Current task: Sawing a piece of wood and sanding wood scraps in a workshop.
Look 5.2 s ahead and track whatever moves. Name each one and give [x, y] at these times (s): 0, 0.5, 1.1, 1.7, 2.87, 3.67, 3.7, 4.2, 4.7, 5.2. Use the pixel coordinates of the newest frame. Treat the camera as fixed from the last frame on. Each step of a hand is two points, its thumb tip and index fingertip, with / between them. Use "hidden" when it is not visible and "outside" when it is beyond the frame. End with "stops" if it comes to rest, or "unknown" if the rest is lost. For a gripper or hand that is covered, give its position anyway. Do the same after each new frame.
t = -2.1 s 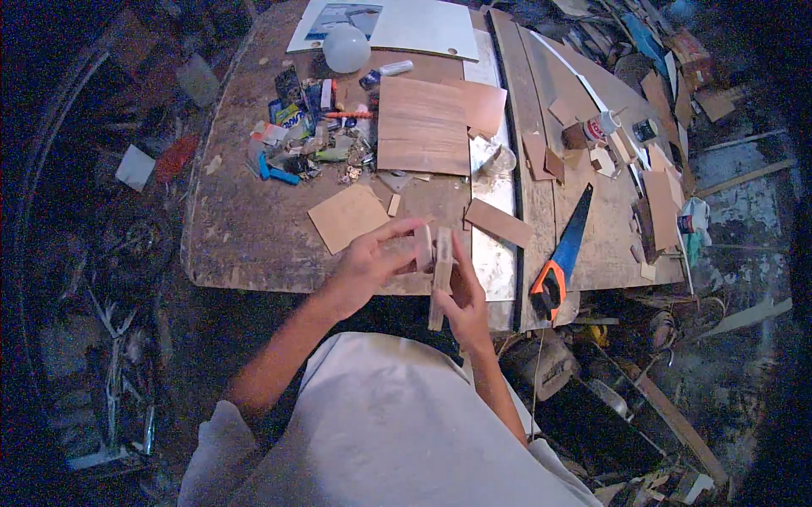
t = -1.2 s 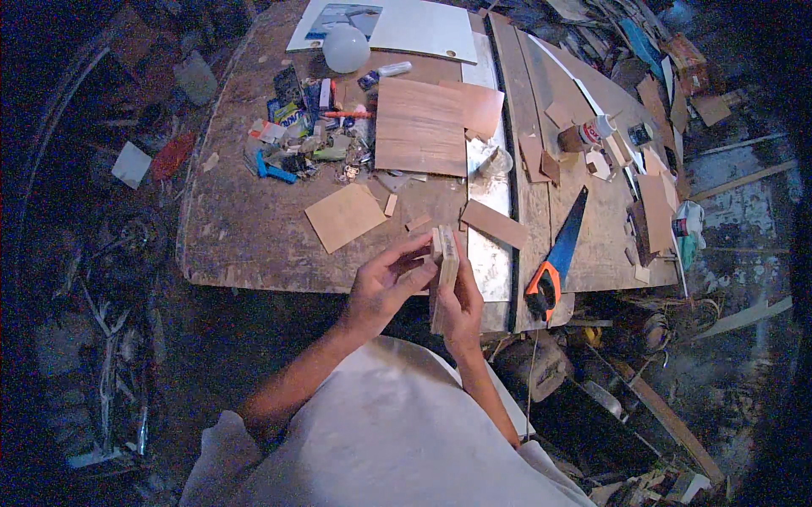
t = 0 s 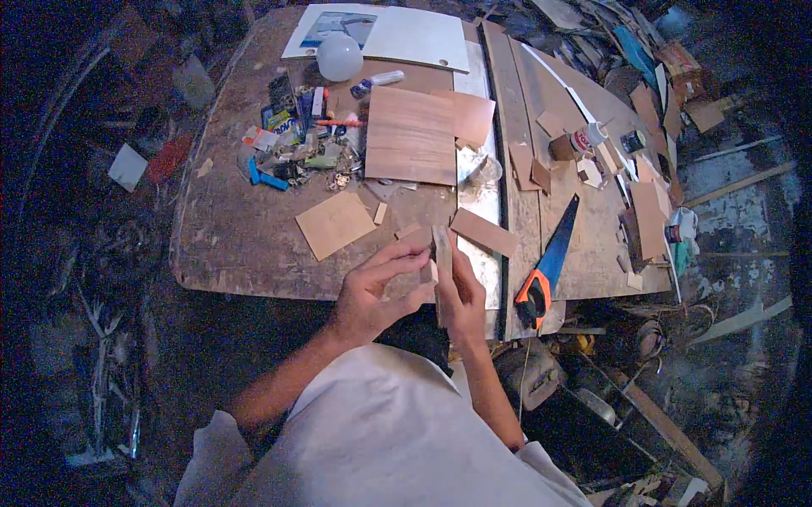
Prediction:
flat wooden sanding block: [443, 273] [434, 270] [434, 259] [437, 254] [450, 252] [449, 255] [449, 254] [444, 257] [443, 252] [449, 251]
small plywood piece: [430, 266] [419, 261] [419, 252] [423, 251] [434, 246] [433, 242] [432, 240] [431, 247] [431, 244] [439, 239]
left hand: [425, 296]/[427, 257] [416, 281]/[415, 248] [415, 269]/[415, 248] [414, 273]/[417, 241] [428, 256]/[428, 235] [430, 254]/[429, 236] [428, 252]/[427, 235] [428, 252]/[426, 234] [426, 252]/[425, 234] [433, 244]/[431, 229]
right hand: [434, 282]/[449, 239] [428, 273]/[441, 231] [432, 261]/[439, 222] [430, 254]/[437, 218] [443, 252]/[453, 217] [446, 252]/[455, 218] [443, 254]/[453, 219] [440, 252]/[453, 221] [438, 250]/[453, 218] [446, 249]/[459, 217]

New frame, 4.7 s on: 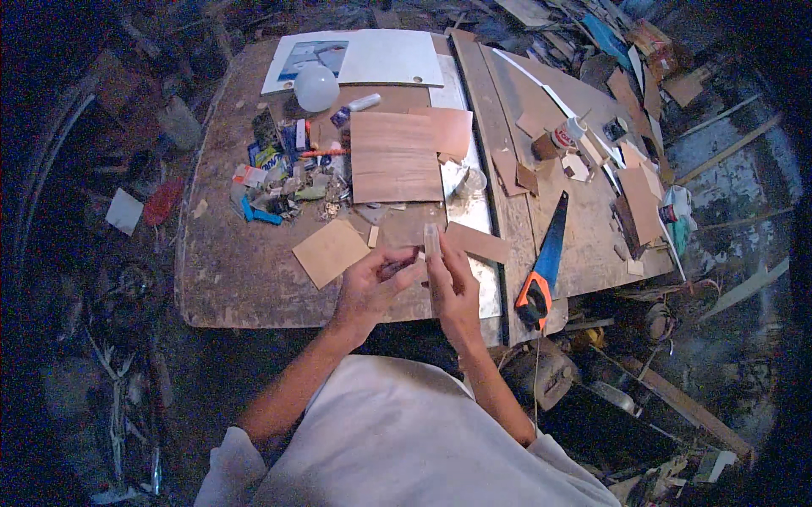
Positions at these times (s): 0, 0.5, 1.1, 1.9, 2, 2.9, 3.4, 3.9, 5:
flat wooden sanding block: [433, 269] [438, 267] [439, 275] [436, 281] [437, 272] [446, 270] [454, 272] stops
small plywood piece: [420, 262] [426, 257] [425, 262] [418, 268] [422, 268] [433, 253] [443, 251] [445, 257] [444, 244]
left hand: [415, 270]/[413, 253] [421, 262]/[419, 248] [417, 273]/[418, 253] [404, 288]/[410, 259] [408, 292]/[412, 259] [425, 269]/[405, 229] [438, 275]/[413, 227] [435, 272]/[433, 246] [438, 261]/[436, 236]
right hand: [428, 268]/[439, 234] [435, 265]/[445, 233] [436, 282]/[447, 242] [435, 293]/[443, 250] [436, 278]/[439, 241] [440, 274]/[454, 236] [451, 268]/[456, 239] [452, 269]/[463, 234] [454, 263]/[463, 230]

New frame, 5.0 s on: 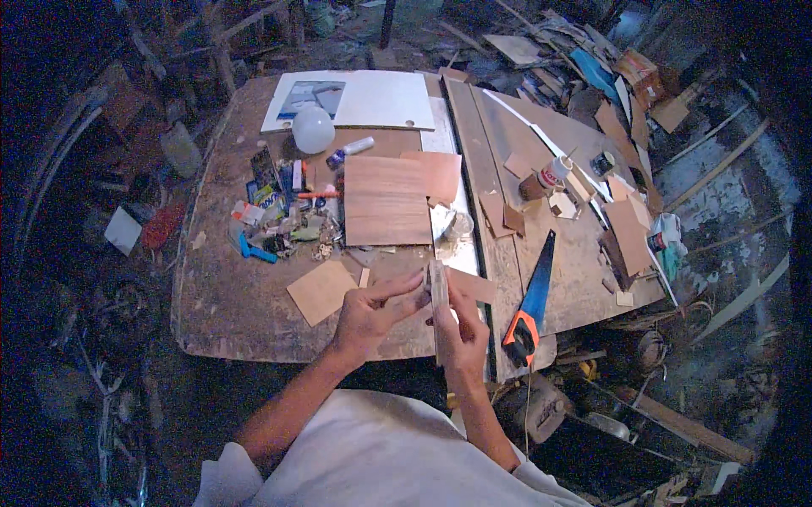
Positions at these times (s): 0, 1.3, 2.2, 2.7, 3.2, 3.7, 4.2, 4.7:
flat wooden sanding block: [439, 308] [422, 308] [412, 300] [398, 304] [427, 316] [437, 312] stops
small plywood piece: [426, 286] [411, 285] [384, 302] [373, 308] [388, 295] [383, 299] [376, 315] [374, 309]
left hand: [420, 303]/[420, 279] [399, 297]/[406, 280] [381, 305]/[379, 290] [378, 318]/[366, 295] [383, 302]/[396, 279] [373, 312]/[389, 288] [380, 328]/[371, 307] [370, 313]/[363, 291]
right hand: [437, 304]/[445, 272] [413, 304]/[432, 284] [383, 339]/[390, 302] [403, 329]/[424, 297] [434, 344]/[438, 302] [431, 289]/[423, 268] [438, 295]/[426, 279] [392, 332]/[372, 278]

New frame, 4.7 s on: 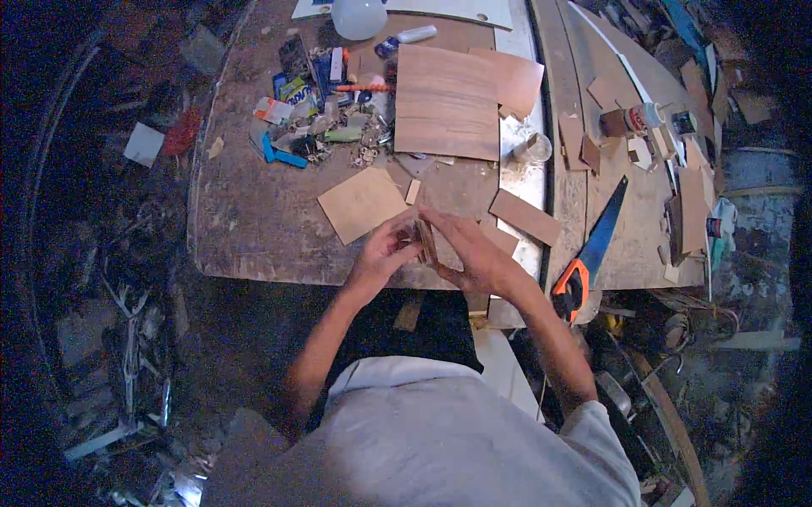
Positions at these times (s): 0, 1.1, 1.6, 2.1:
small plywood piece: [422, 241] [227, 321] [240, 409] [279, 444]
small plywood piece: [430, 243] [229, 315] [238, 404] [277, 440]
left hand: [417, 245]/[411, 214] [225, 326]/[228, 296] [231, 419]/[231, 390] [276, 456]/[271, 432]
right hand: [441, 272]/[426, 206] [264, 333]/[195, 296] [275, 404]/[204, 400] [308, 426]/[241, 444]

